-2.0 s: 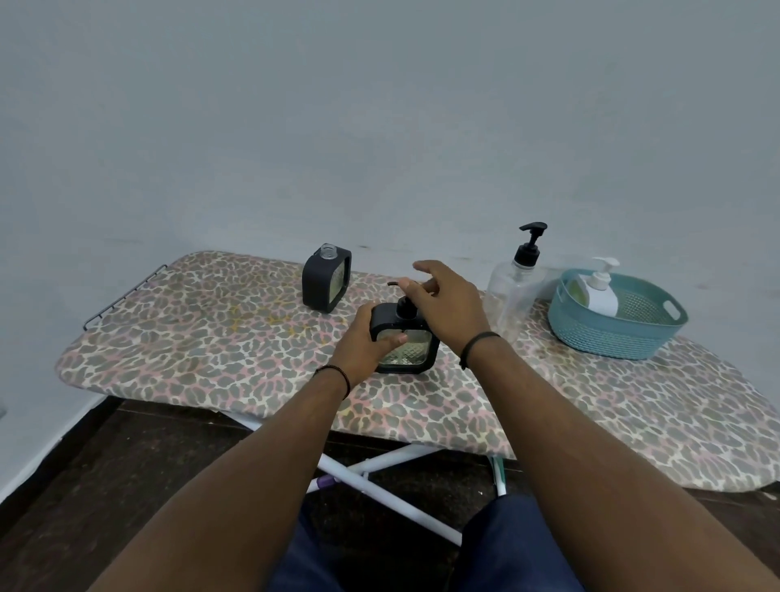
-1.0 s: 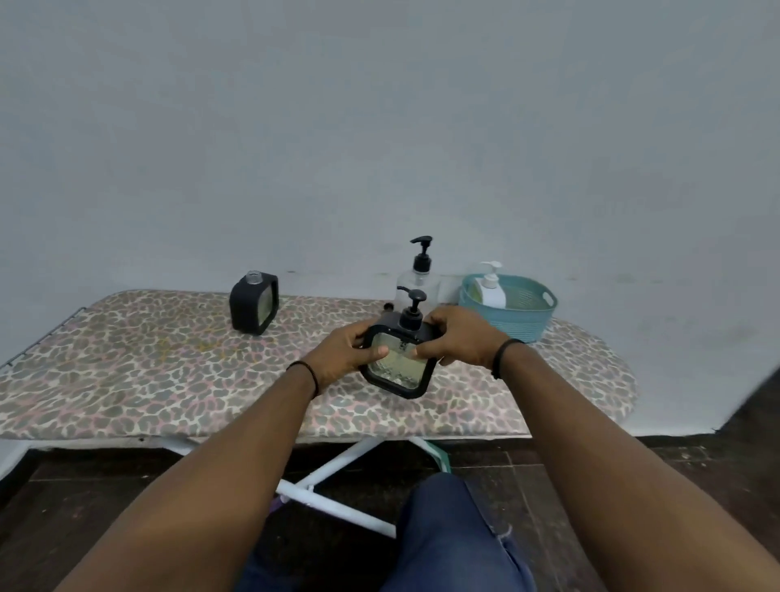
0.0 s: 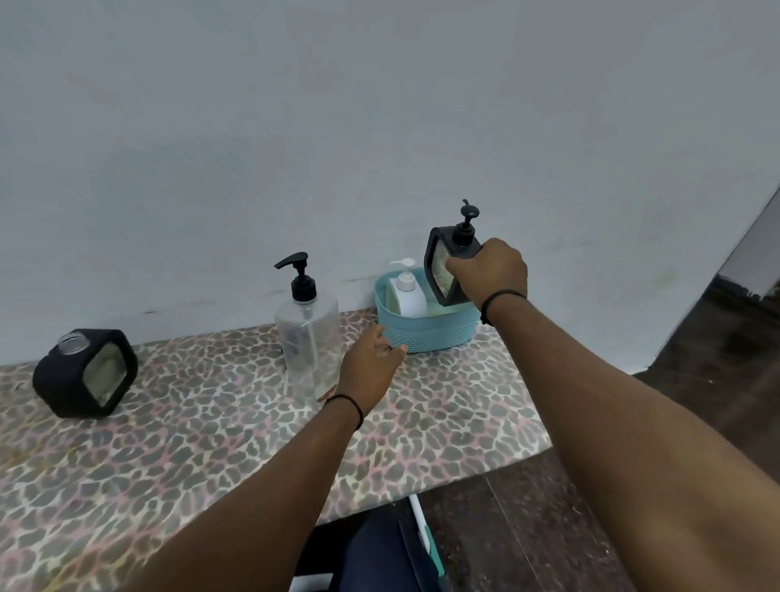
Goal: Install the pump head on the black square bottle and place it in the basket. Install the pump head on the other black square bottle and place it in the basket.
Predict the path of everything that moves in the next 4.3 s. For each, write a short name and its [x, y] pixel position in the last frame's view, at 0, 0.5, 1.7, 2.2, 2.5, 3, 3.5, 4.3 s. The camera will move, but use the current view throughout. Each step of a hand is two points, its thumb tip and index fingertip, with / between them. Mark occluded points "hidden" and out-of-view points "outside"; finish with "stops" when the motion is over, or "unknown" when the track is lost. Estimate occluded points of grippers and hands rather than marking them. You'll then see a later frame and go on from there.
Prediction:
black square bottle: [451, 265] [433, 286] [434, 297] stops
black square bottle: [87, 373] [87, 373] [87, 373] [87, 373] [88, 367] [102, 370] [160, 379] [163, 399]
black pump head: [284, 344] [284, 344] [284, 344] [284, 344] [284, 344] [284, 344] [281, 333] [196, 311]
left hand: [406, 346]/[394, 327] [405, 343]/[382, 310] [296, 380]/[304, 392] [63, 412]/[26, 415] [99, 381]/[26, 378] [104, 395]/[83, 392] [150, 403]/[128, 381] [148, 430]/[123, 400]
right hand: [457, 262]/[474, 268] [418, 286]/[442, 303] [347, 384]/[349, 399] [160, 407]/[170, 420] [203, 394]/[198, 401] [205, 389]/[204, 395] [270, 353]/[281, 334] [200, 328]/[202, 327]

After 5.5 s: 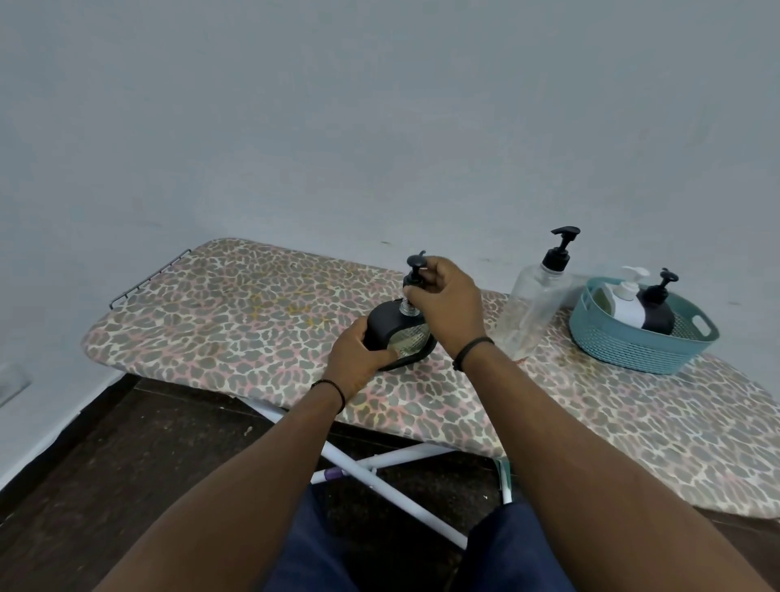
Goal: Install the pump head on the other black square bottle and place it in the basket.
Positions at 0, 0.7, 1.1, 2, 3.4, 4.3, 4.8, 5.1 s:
black pump head: [416, 272] [416, 288] stops
right hand: [409, 289]/[410, 262] [396, 299]/[419, 294] [405, 303]/[416, 293] [406, 302]/[416, 301] [408, 301]/[412, 287] [415, 304]/[416, 286] [414, 305]/[410, 295] [411, 303]/[407, 296]

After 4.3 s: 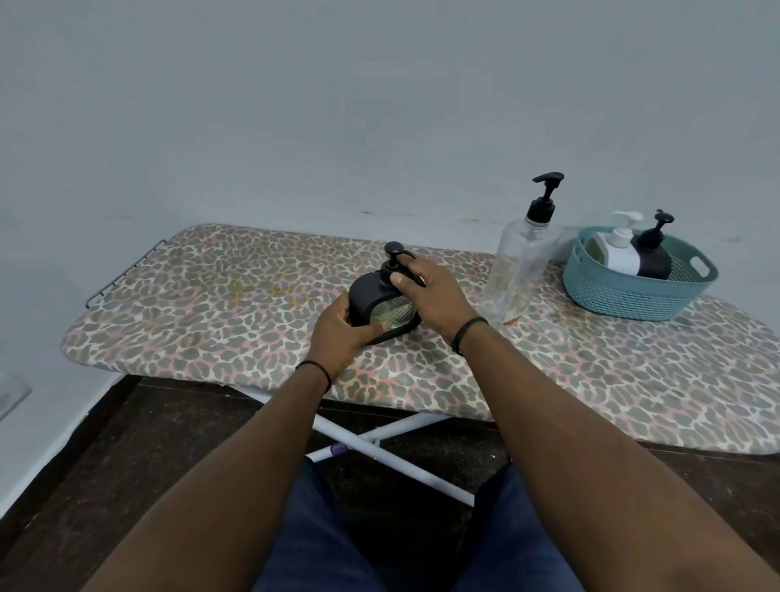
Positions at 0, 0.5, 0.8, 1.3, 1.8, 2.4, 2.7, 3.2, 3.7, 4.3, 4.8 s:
black square bottle: [384, 305] [384, 306] [383, 306] [383, 307] [383, 307] [382, 307] [386, 308] [379, 308] [388, 306] [474, 319] [779, 289]
black pump head: [392, 258] [392, 259] [392, 260] [392, 260] [393, 259] [392, 259] [393, 261] [393, 263] [393, 264] [491, 256] outside
left hand: [386, 325]/[373, 296] [386, 325]/[373, 297] [386, 324]/[371, 295] [385, 325]/[370, 296] [386, 325]/[371, 294] [387, 324]/[370, 295] [388, 326]/[371, 296] [388, 325]/[370, 294] [386, 328]/[372, 294] [452, 335]/[458, 299] [651, 288]/[619, 266]
right hand: [395, 273]/[396, 255] [395, 274]/[391, 265] [391, 272]/[387, 266] [386, 275]/[389, 263] [384, 276]/[391, 264] [378, 274]/[384, 268] [388, 280]/[389, 270] [389, 271]/[394, 271] [396, 310]/[399, 265] [486, 318]/[507, 304] outside

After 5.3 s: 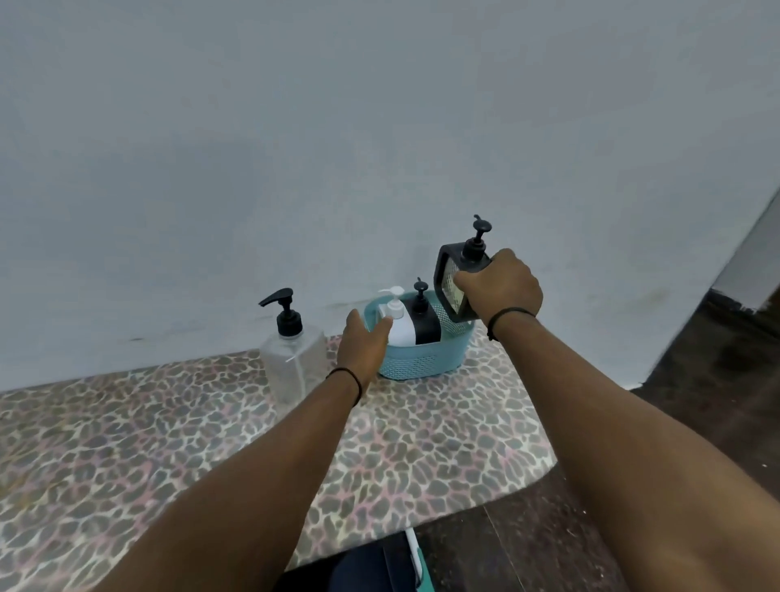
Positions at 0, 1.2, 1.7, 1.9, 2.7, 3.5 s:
black square bottle: [462, 281] [443, 310] [446, 321] stops
black pump head: [478, 237] [445, 285] [446, 293] stops
clear pump bottle: [296, 366] [296, 366] [296, 366] [296, 366] [296, 366] [317, 328]
left hand: [388, 315]/[364, 311] [376, 329]/[372, 304] [377, 331]/[374, 308] [372, 335]/[375, 338] [353, 405]/[353, 423] [304, 349]/[304, 326]
right hand: [464, 274]/[488, 272] [429, 299]/[457, 316] [466, 315]/[456, 319] [466, 308]/[465, 302] [393, 344]/[396, 342] [344, 348]/[341, 315]

